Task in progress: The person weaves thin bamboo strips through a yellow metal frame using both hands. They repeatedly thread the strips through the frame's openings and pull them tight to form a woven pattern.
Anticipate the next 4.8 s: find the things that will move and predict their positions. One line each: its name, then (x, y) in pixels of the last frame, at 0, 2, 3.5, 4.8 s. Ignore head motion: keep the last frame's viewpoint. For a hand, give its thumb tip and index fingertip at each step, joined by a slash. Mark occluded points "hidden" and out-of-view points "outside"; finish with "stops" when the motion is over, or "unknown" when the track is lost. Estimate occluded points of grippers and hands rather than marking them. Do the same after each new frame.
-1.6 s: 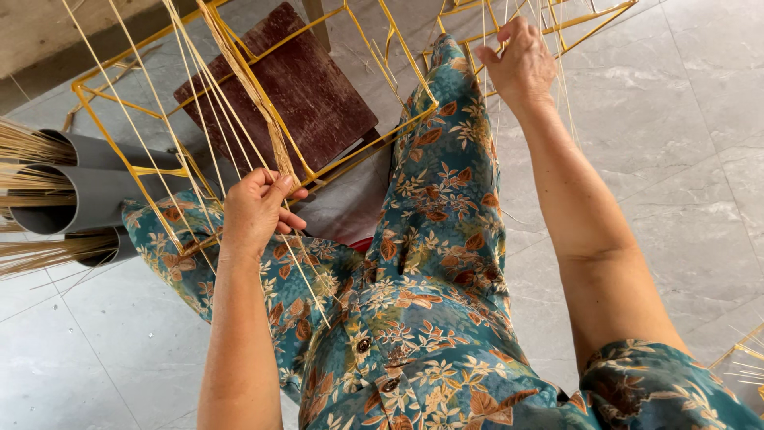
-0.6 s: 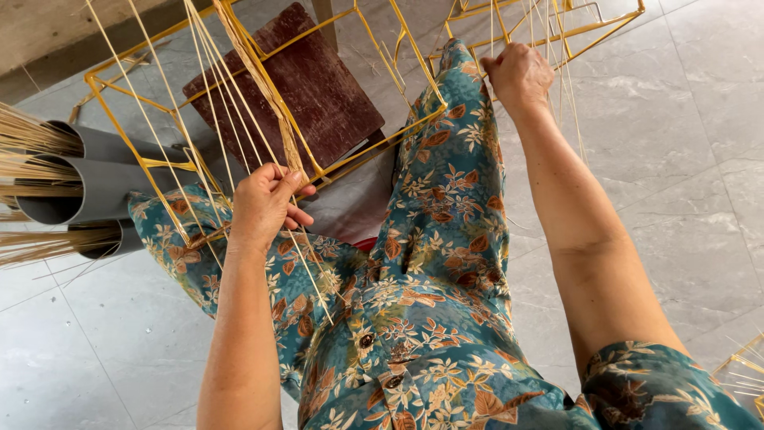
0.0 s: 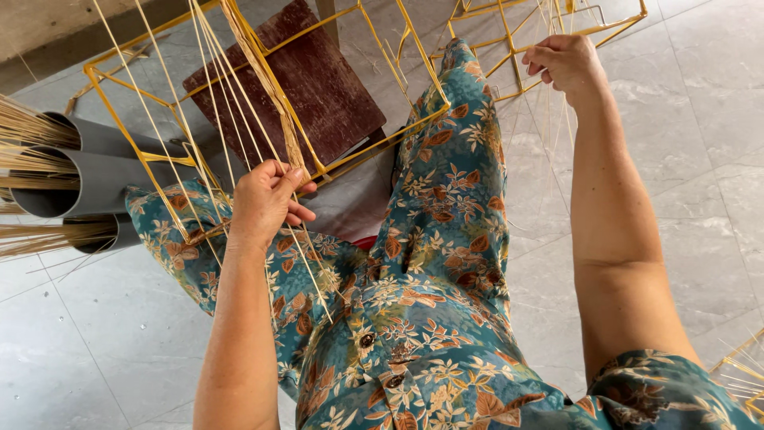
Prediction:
flat tan binding strip: (270, 84) (285, 131) (268, 87) (342, 132)
thin bamboo strip: (525, 60) hidden (279, 179) (244, 112)
left hand: (298, 168)/(302, 177) (301, 161)/(296, 170) (288, 170)/(299, 167) (315, 177)/(302, 170)

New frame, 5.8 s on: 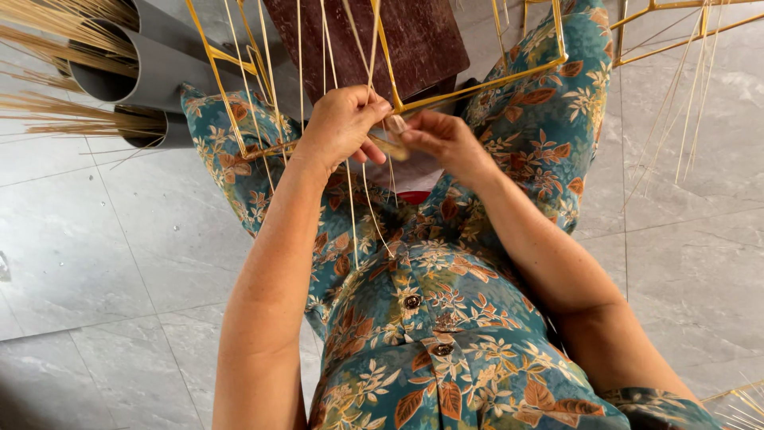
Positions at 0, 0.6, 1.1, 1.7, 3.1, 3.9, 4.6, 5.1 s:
flat tan binding strip: (392, 137) (468, 92) (440, 39) (438, 137) (389, 7) outside (402, 33) (399, 48)
thin bamboo strip: (356, 42) (358, 38) (358, 33) (356, 35) (338, 16) (334, 7) (341, 19) (347, 39)
thin bamboo strip: hidden hidden hidden hidden hidden hidden (727, 235) (559, 146)
left hand: (387, 103)/(389, 115) (390, 108)/(388, 91) (405, 98)/(403, 95) (405, 119)/(411, 105) (395, 106)/(389, 113) (398, 105)/(394, 108) (402, 95)/(405, 91) (402, 95)/(404, 85)
right hand: (406, 133)/(401, 134) (479, 74)/(440, 75) (444, 110)/(445, 76) (438, 134)/(434, 153) (581, 65)/(602, 46) (573, 169)/(578, 145) (710, 51)/(694, 53) unknown

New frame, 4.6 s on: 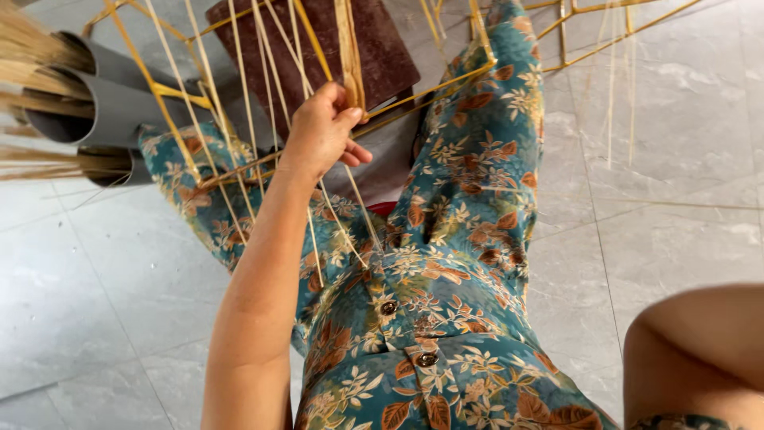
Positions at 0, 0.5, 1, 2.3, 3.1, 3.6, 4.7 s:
flat tan binding strip: (347, 50) (347, 64) (350, 68) (347, 64) stops
thin bamboo strip: (286, 42) (295, 60) hidden hidden hidden hidden hidden
thin bamboo strip: (668, 204) (504, 139) (370, 86) (399, 108) (387, 58) (689, 36) hidden
left hand: (355, 108)/(358, 104) (355, 108)/(356, 98) (357, 113)/(339, 72) (356, 115)/(339, 50) (349, 116)/(344, 68) (352, 118)/(347, 78) (349, 119)/(345, 81)

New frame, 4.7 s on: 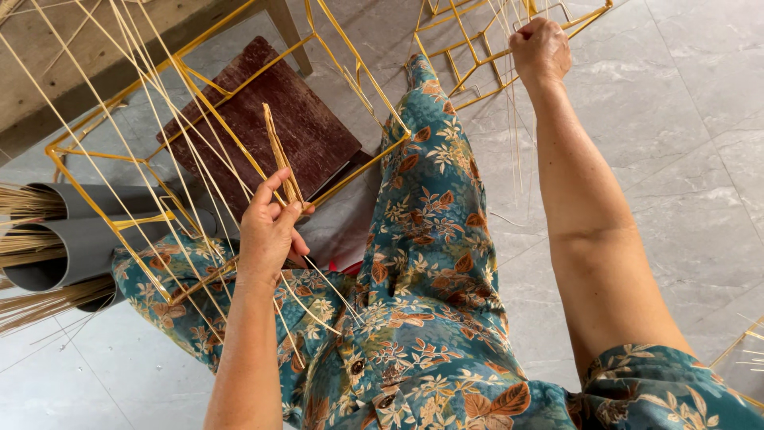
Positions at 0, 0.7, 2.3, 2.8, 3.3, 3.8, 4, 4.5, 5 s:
flat tan binding strip: (281, 155) (281, 156) (282, 151) (287, 151) (294, 164) (296, 170) (296, 171) (286, 163) (307, 177)
thin bamboo strip: (513, 60) (532, 60) hidden hidden (321, 185) (319, 208) (320, 206) (315, 192) (311, 190)
left hand: (297, 203)/(287, 170) (299, 202)/(287, 170) (300, 200)/(280, 163) (304, 196)/(283, 156) (305, 194)/(283, 154) (307, 197)/(282, 153) (304, 197)/(282, 152) (305, 193)/(309, 172) (304, 181)/(314, 189)
right hand: (517, 32)/(518, 32) (534, 12)/(532, 10) unknown

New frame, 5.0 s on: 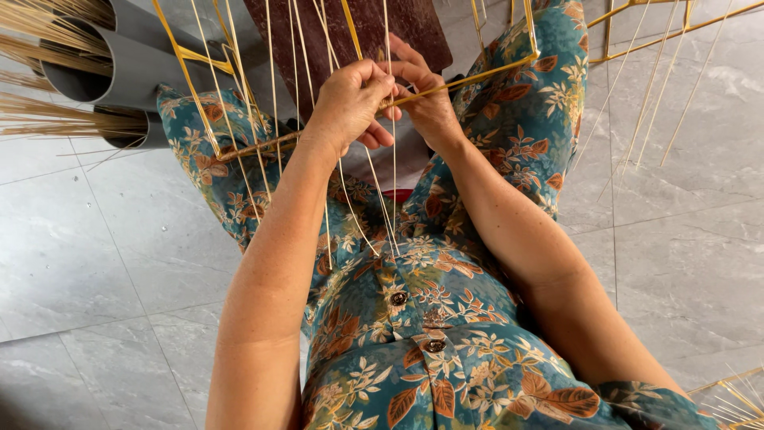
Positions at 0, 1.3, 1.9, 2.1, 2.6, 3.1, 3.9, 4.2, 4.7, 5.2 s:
flat tan binding strip: (388, 74) (401, 56) (436, 93) (422, 61) (385, 29) (385, 32) (391, 40) (393, 46) (397, 55) (395, 67)
thin bamboo strip: (392, 90) (385, 68) (375, 63) (372, 61) (364, 25) (364, 20) (376, 36) (380, 43) hidden hidden
thin bamboo strip: (615, 78) (615, 78) (615, 78) (615, 78) (620, 62) (624, 51) (483, 62) (413, 67) (415, 96) (416, 117)
left hand: (388, 76)/(394, 90) (395, 92)/(388, 101) (388, 80)/(386, 85) (386, 80)/(377, 74) (395, 87)/(396, 93) (394, 86)/(389, 96) (397, 78)/(389, 77) (396, 82)/(394, 75) (401, 80)/(387, 71) (395, 82)/(399, 63)
right hand: (380, 88)/(375, 69) (406, 92)/(406, 61) (432, 73)/(415, 84) (432, 38)/(408, 57) (625, 1)/outside (623, 41)/(626, 36) unknown

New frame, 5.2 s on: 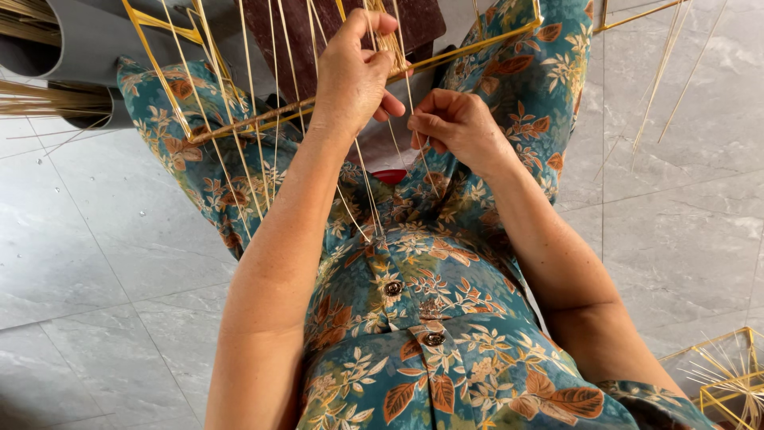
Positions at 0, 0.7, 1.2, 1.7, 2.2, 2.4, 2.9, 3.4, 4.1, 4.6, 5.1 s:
flat tan binding strip: (384, 33) (394, 58) (402, 63) (410, 68) (413, 12) (411, 12) (420, 13) (422, 87) (433, 59) (401, 14) (392, 12)
thin bamboo strip: hidden (370, 32) (367, 17) (370, 13) (372, 11) (369, 6) (370, 2) outside outside outside outside
thin bamboo strip: (408, 90) (407, 82) (401, 80) (404, 73) (405, 78) (403, 79) (404, 78) (399, 78) (398, 66) (385, 44) (381, 46)
left hand: (385, 50)/(389, 29) (387, 53)/(403, 49) (392, 45)/(399, 61) (404, 70)/(400, 62) (410, 57)/(398, 67) (402, 48)/(397, 64) (387, 62)/(387, 30) (409, 71)/(408, 70) (389, 47)/outside (407, 59)/(404, 51) (405, 57)/(395, 68)
right hand: (411, 115)/(415, 126) (391, 75)/(384, 25) (387, 58)/(386, 67) (439, 62)/(432, 89) (444, 64)/(435, 71) (436, 36)/(448, 23) (416, 13)/(442, 12) (451, 66)/(448, 68) (427, 30)/(418, 55) outside/(467, 18) (711, 0)/(724, 3)

